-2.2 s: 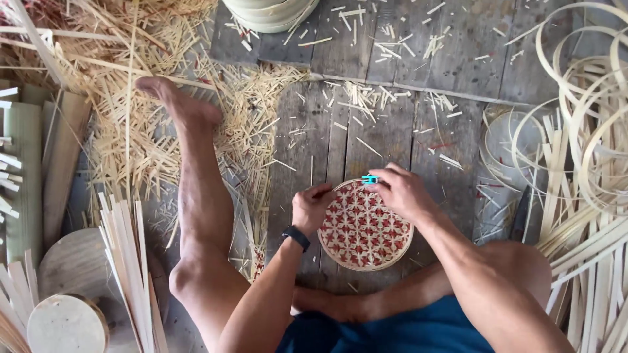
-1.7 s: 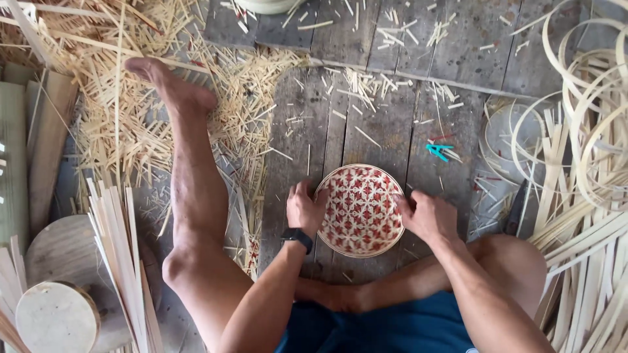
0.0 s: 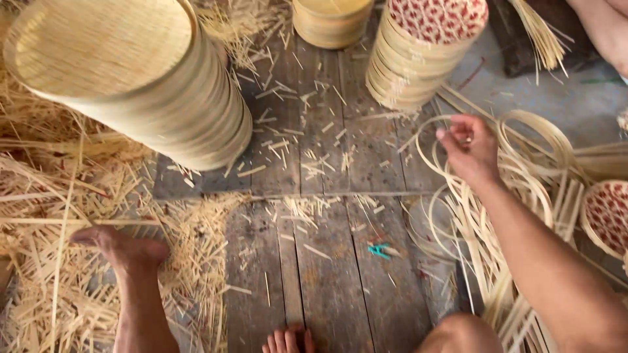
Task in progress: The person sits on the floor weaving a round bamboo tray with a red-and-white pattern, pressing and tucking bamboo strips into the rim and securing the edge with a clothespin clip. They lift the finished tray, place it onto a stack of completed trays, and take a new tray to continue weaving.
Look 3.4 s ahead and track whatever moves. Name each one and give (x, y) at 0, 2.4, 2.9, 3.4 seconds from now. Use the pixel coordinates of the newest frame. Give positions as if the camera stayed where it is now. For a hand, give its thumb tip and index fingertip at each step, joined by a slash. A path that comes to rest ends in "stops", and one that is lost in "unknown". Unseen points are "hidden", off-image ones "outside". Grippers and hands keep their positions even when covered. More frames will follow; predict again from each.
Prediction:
stack of red-and-white woven trays: (417, 54) (391, 48) (369, 83) (365, 110)
red-and-white woven bamboo tray: (438, 14) (406, 16) (382, 58) (363, 72)
right hand: (444, 130)/(454, 122) (391, 99)/(394, 98) (388, 124)/(385, 130) (390, 134)/(388, 133)

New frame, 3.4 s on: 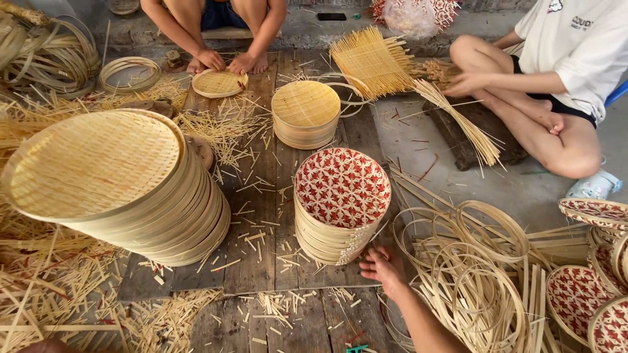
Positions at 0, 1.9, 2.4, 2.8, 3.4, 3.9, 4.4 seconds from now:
teal clothespin: (356, 349) hidden hidden outside hidden hidden hidden
red-and-white woven bamboo tray: (342, 187) outside outside outside (295, 341) stops
thin bamboo rim hoop: hidden hidden hidden hidden (465, 320) outside (302, 350)
right hand: (371, 248)/(369, 245) outside outside (425, 345)/(432, 339) outside/(433, 352) (341, 336)/(351, 315) (337, 335)/(337, 329)

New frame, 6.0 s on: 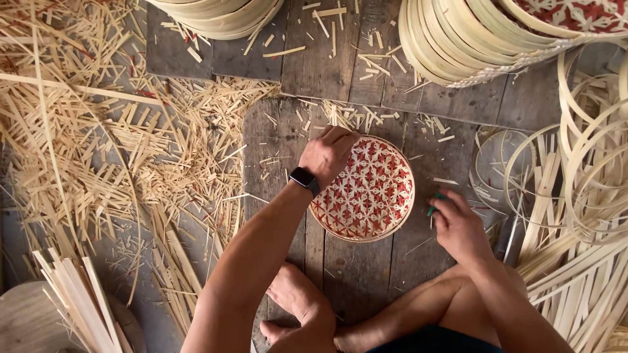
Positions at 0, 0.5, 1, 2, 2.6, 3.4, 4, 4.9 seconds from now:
teal clothespin: (435, 205) (393, 153) (382, 139) (376, 138) (374, 129) (340, 133) (319, 153) (319, 169)
left hand: (348, 141)/(355, 138) (349, 142)/(356, 140) (353, 144)/(359, 130) (341, 233)/(326, 224) (342, 232)/(337, 219) (342, 227)/(338, 218) (326, 240)/(336, 230) (346, 245)/(339, 234)
right hand: (431, 216)/(432, 203) (401, 158)/(403, 148) (378, 185)/(390, 162) (378, 236)/(374, 235) (370, 234)/(365, 231) (380, 226)/(379, 225) (388, 229)/(387, 231) (354, 156)/(359, 152)

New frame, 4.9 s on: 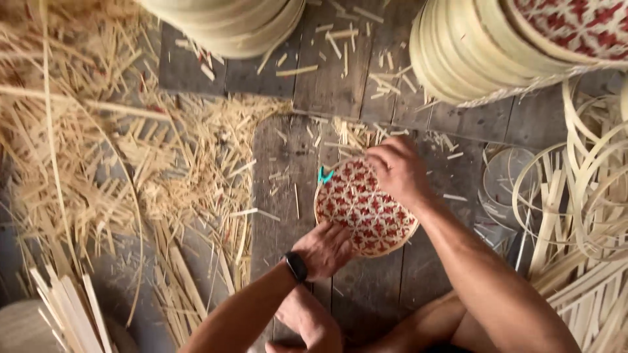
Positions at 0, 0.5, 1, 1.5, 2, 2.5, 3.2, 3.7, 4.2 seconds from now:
teal clothespin: (324, 176) (325, 176) (318, 182) (321, 172) (334, 163) (328, 169) stops
red-and-white woven bamboo tray: (366, 206) (367, 209) (359, 212) (369, 198) (381, 189) (380, 188) (378, 200) (377, 196) (376, 192)
thin bamboo rim hoop: (366, 206) (367, 209) (359, 212) (369, 198) (381, 189) (380, 188) (378, 200) (377, 196) (376, 192)
left hand: (351, 255)/(343, 243) (350, 261)/(344, 245) (348, 259)/(345, 243) (356, 251)/(356, 239) (367, 241)/(369, 234) (354, 242)/(361, 234) (359, 248)/(345, 238) (363, 245)/(359, 235) (362, 241)/(361, 236)
right hand: (361, 164)/(366, 161) (389, 172)/(395, 169) (403, 195)/(412, 199) (401, 227)/(413, 213) (397, 235)/(388, 235) (405, 233)/(403, 242) (343, 163)/(343, 171) (381, 248)/(377, 242) (388, 241)/(378, 243)

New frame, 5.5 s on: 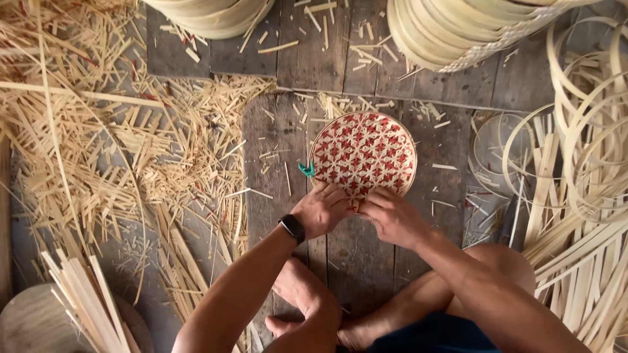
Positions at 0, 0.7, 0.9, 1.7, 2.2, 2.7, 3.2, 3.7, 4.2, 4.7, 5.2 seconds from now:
teal clothespin: (307, 170) (306, 174) (305, 170) (311, 161) (309, 161) (309, 158) (314, 159) (320, 168) (290, 166) (294, 167) (307, 156)
red-and-white woven bamboo tray: (363, 162) (363, 163) (363, 160) (369, 160) (365, 163) (372, 181) (380, 182) (383, 185) (348, 173) (346, 182) (346, 190)
thin bamboo rim hoop: (363, 162) (363, 163) (363, 160) (369, 160) (365, 163) (372, 181) (380, 182) (383, 185) (348, 173) (346, 182) (346, 190)
left hand: (348, 212)/(347, 206) (339, 204)/(355, 190) (339, 205)/(347, 197) (329, 193)/(317, 183) (324, 187)/(315, 188) (366, 225)/(363, 212) (353, 222)/(349, 198) (371, 224)/(369, 215) (341, 226)/(359, 201) (340, 245)/(355, 223) (299, 186)/(296, 181)
right hand: (368, 219)/(364, 216) (365, 202)/(365, 198) (363, 203)/(363, 198) (364, 220)/(365, 210) (363, 219)/(367, 208) (380, 223)/(384, 213) (395, 227)/(396, 211) (387, 230)/(395, 216) (400, 197)/(401, 189) (392, 196)/(397, 198) (390, 188)/(395, 177)

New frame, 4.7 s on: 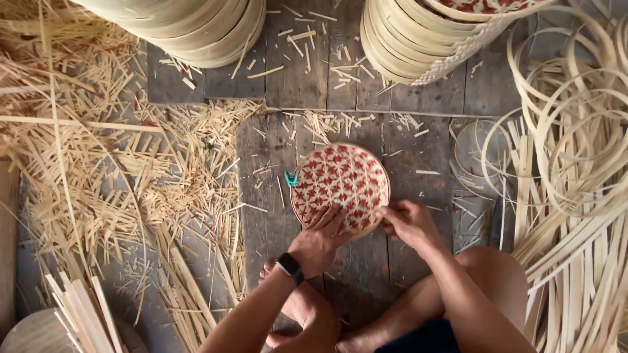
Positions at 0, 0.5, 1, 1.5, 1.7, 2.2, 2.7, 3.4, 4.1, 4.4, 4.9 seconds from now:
teal clothespin: (291, 179) (304, 169) (357, 175) (379, 167) (379, 167) (379, 167) (379, 167) (379, 167) (379, 167) (379, 167) hidden
red-and-white woven bamboo tray: (339, 191) (341, 199) (333, 232) (311, 236) (313, 238) (319, 238) (338, 229) hidden hidden hidden hidden
thin bamboo rim hoop: (339, 191) (341, 199) (333, 232) (311, 236) (313, 238) (319, 238) (338, 229) hidden hidden hidden hidden
red-and-white woven bamboo tray: (486, 6) (486, 6) (486, 6) (486, 6) (486, 6) (486, 6) (486, 6) (486, 6) (536, 34) (332, 210) (324, 218)
left hand: (335, 253)/(350, 231) (295, 196)/(293, 192) (306, 192)/(307, 184) (308, 204)/(312, 191) (317, 202)/(320, 192) (327, 198)/(332, 190) (336, 183)/(337, 170) (301, 198)/(300, 193) (295, 196)/(292, 180) (274, 217)/(280, 184) (284, 212)/(282, 202)
right hand: (385, 204)/(390, 205) (383, 196)/(388, 185) (359, 184)/(358, 167) (339, 205)/(328, 196) (335, 207)/(324, 196) (341, 203)/(333, 189) (374, 193)/(364, 185) outside (598, 94)/(591, 81) (396, 206)/(390, 195) (417, 194)/(421, 190)

